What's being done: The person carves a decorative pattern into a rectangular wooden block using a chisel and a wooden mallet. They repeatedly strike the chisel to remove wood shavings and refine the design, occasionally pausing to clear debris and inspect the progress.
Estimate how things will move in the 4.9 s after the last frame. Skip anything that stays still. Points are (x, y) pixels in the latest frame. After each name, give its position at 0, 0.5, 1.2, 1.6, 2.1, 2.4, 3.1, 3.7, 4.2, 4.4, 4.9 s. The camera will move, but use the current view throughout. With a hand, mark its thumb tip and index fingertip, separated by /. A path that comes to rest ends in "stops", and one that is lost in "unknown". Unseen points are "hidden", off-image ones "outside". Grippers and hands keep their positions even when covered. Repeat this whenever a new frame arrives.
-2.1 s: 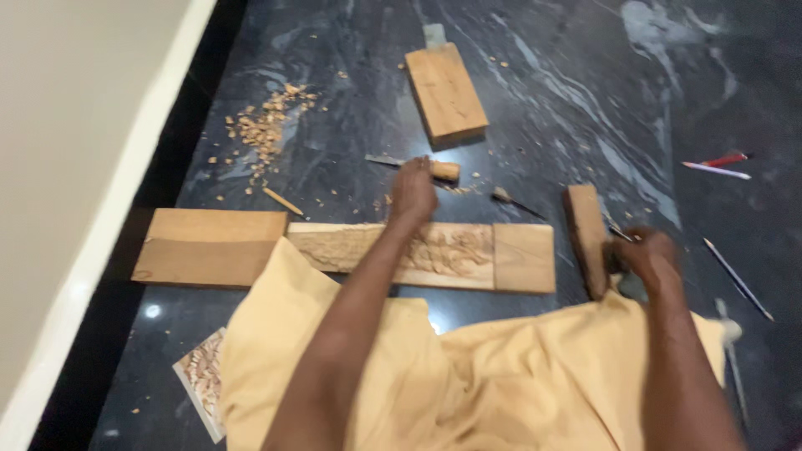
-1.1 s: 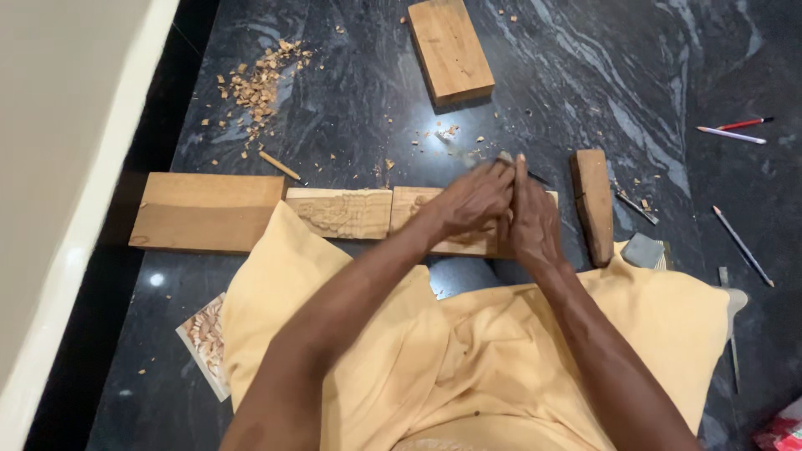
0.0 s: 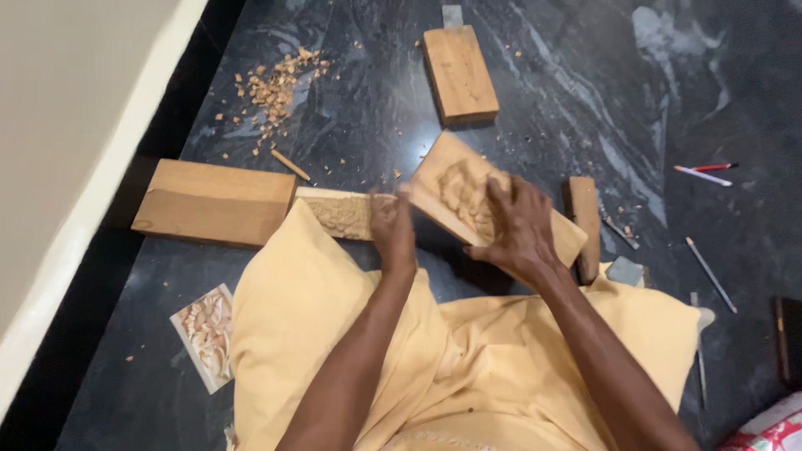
wide wooden block with carved figure and plain end: (489, 210) (495, 264) (495, 265) (497, 264) (490, 269) (496, 272) stops
left hand: (405, 191)/(389, 183) (460, 198)/(473, 204) (442, 200)/(475, 204) (432, 196)/(469, 193) (432, 197)/(469, 191) (435, 200)/(469, 192) (438, 203)/(475, 198) (429, 203)/(466, 195) stops
right hand: (468, 256)/(489, 180) (449, 322)/(494, 254) (451, 272)/(513, 209) (467, 384)/(462, 357) (538, 330)/(551, 305) (507, 264)/(545, 218) (566, 219)/(548, 212) (633, 325)/(614, 315) (623, 343)/(615, 334) stops

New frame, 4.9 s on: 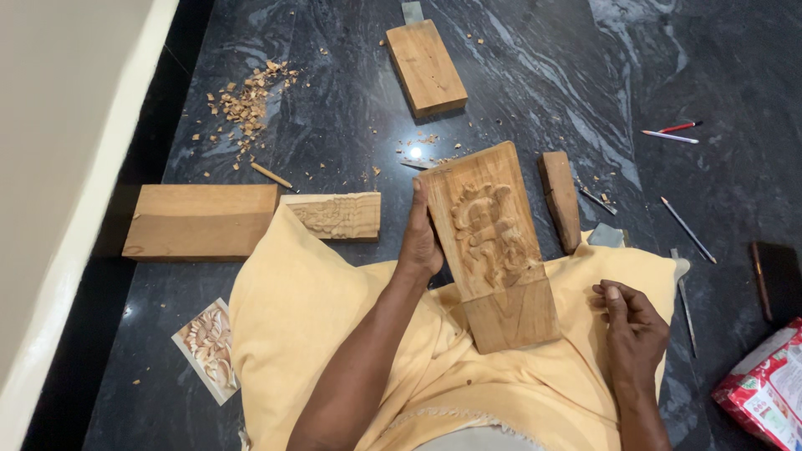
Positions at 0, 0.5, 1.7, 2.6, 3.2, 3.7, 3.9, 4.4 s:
wide wooden block with carved figure and plain end: (490, 246) (499, 225) (451, 217) (449, 216) (408, 227) (340, 218) stops
narrow wooden block with rough carving: (331, 215) (331, 215) (331, 215) (328, 217) (188, 125) (108, 266) (146, 282) (146, 240)
left hand: (415, 184)/(448, 174) (460, 142)/(491, 149) (425, 261)/(436, 189) (364, 208)/(365, 181) (235, 184)/(147, 83) (162, 286)/(30, 232) (193, 308)/(76, 248) (202, 260)/(128, 188)
right hand: (611, 290)/(603, 284) (522, 243)/(530, 207) (547, 219)/(552, 222) (467, 254)/(469, 187) (429, 262)/(419, 207) (356, 255)/(347, 203) (359, 255)/(351, 200) (406, 249)/(412, 204)

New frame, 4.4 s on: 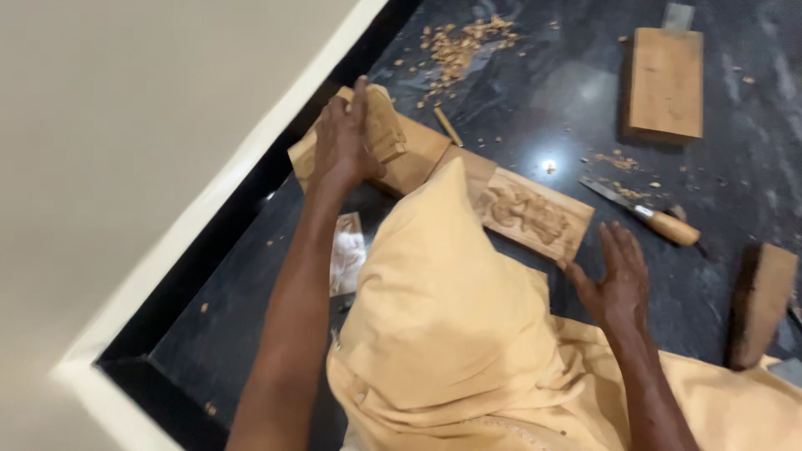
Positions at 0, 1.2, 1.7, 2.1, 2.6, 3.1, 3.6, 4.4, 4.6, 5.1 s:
flat chisel with orange wooden handle: (642, 213) (642, 213) (652, 207) (681, 223) (706, 272) (685, 245) (669, 245) stops
tapered wooden mallet: (762, 304) (762, 304) (762, 304) (762, 304) (752, 303) (760, 310) outside outside outside (759, 298)
left hand: (379, 176)/(361, 83) (334, 177)/(334, 151) (655, 285)/(654, 262) (647, 263)/(698, 223) (706, 286)/(764, 253) (705, 269)/(751, 230) (706, 266)/(712, 250) (699, 263)/(711, 247) (694, 263)/(711, 244) (693, 253)/(711, 239)
right hand: (568, 266)/(604, 226) outside (676, 226)/(686, 205) (672, 256)/(695, 246) (741, 326)/(761, 319) (742, 310)/(743, 309) (787, 342)/outside (750, 311)/outside (757, 314)/outside (719, 310)/(758, 281)

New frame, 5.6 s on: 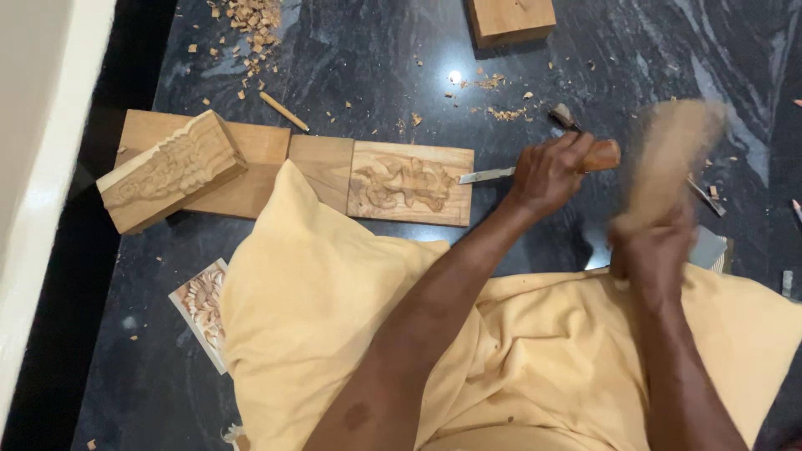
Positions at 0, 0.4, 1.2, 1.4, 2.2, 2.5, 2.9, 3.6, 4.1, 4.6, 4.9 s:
flat chisel with orange wooden handle: (546, 165) (544, 165) (553, 172) (553, 169) (546, 166) (542, 175) (565, 195) (528, 218) (519, 219) (552, 178) (558, 168)
tapered wooden mallet: (662, 182) (666, 182) (745, 199) (731, 191) (689, 175) (648, 195) (714, 202) (661, 267) (612, 281) (707, 276) (727, 247)
left hand: (579, 164)/(587, 142) (577, 170)/(586, 134) (594, 175)/(597, 149) (592, 170)/(596, 144) (582, 164)/(589, 135) (581, 176)/(590, 149) (611, 207)/(610, 184) (563, 234)/(579, 207) (549, 237)/(569, 223) (606, 194)/(598, 161) (604, 170)/(608, 149)
right hand: (617, 218)/(639, 191) (616, 211)/(646, 183) (679, 226)/(724, 206) (665, 225)/(713, 196) (637, 210)/(668, 179) (616, 231)/(661, 172) (655, 237)/(701, 200) (600, 288)/(686, 253) (574, 304)/(654, 269) (637, 289)/(690, 265) (658, 275)/(715, 250)

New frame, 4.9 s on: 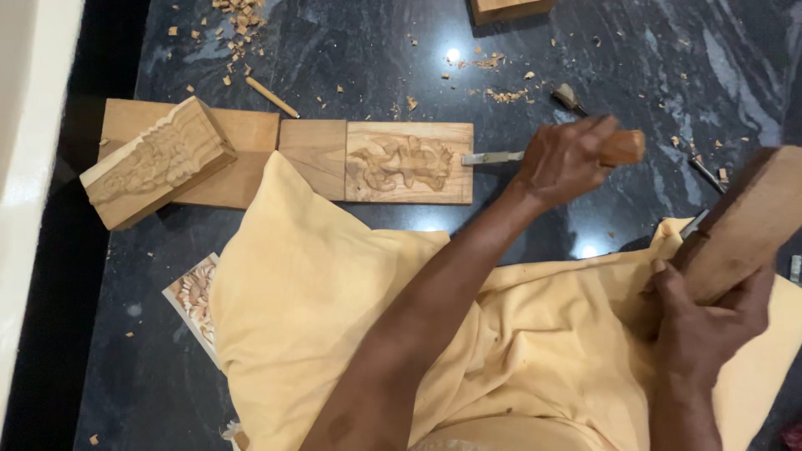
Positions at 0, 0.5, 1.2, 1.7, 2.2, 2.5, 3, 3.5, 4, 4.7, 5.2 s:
flat chisel with orange wooden handle: (559, 153) (553, 148) (549, 142) (543, 137) (583, 162) (554, 152) (554, 153) (548, 153) (556, 172) (562, 159) (560, 148)
tapered wooden mallet: (733, 238) (751, 177) (678, 140) (675, 122) (738, 155) (735, 159) (690, 174) (677, 171) (723, 211) (744, 195) (736, 193)
left hand: (607, 155)/(611, 133) (597, 147)/(607, 107) (590, 140)/(598, 108) (582, 132)/(587, 95) (647, 166)/(649, 131) (611, 156)/(603, 127) (600, 153)/(607, 112) (585, 148)/(597, 112) (613, 184)/(609, 153) (615, 164)/(610, 146) (602, 153)/(617, 114)
right hand: (660, 265)/(720, 240) (690, 213)/(706, 206) (635, 184)/(684, 136) (626, 171)/(664, 117) (678, 192)/(722, 154) (672, 196)/(721, 155) (636, 214)/(693, 164) (625, 218)/(690, 162) (659, 245)/(712, 202) (674, 229)/(726, 205) (665, 226)/(719, 198)

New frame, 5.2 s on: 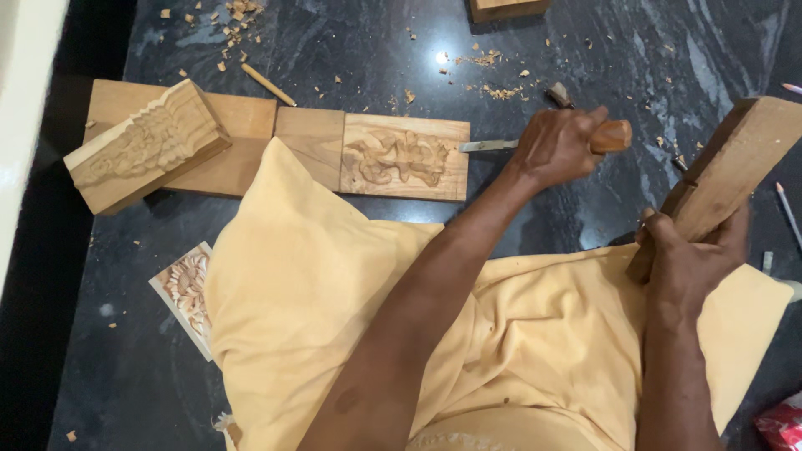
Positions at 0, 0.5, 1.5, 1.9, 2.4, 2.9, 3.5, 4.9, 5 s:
flat chisel with orange wooden handle: (551, 142) (555, 139) (554, 136) (552, 139) (547, 136) (543, 132) (541, 133) (544, 127) (544, 126)
tapered wooden mallet: (717, 183) (674, 158) (690, 147) (711, 156) (688, 140) (652, 146) (691, 144) (654, 133) (690, 122)
left hand: (591, 146)/(606, 109) (593, 140)/(607, 109) (592, 137)/(604, 111) (586, 140)/(602, 112) (585, 140)/(598, 100) (581, 131)/(593, 101) (577, 127)/(587, 102) (578, 123)/(593, 94) (583, 122)/(592, 92)
right hand: (651, 215)/(701, 188) (638, 202)/(702, 159) (635, 190)/(685, 153) (641, 182)/(681, 153) (631, 173)/(673, 138) (618, 184)/(648, 150) (625, 177)/(657, 147) (637, 170)/(679, 135) (631, 167)/(670, 132)

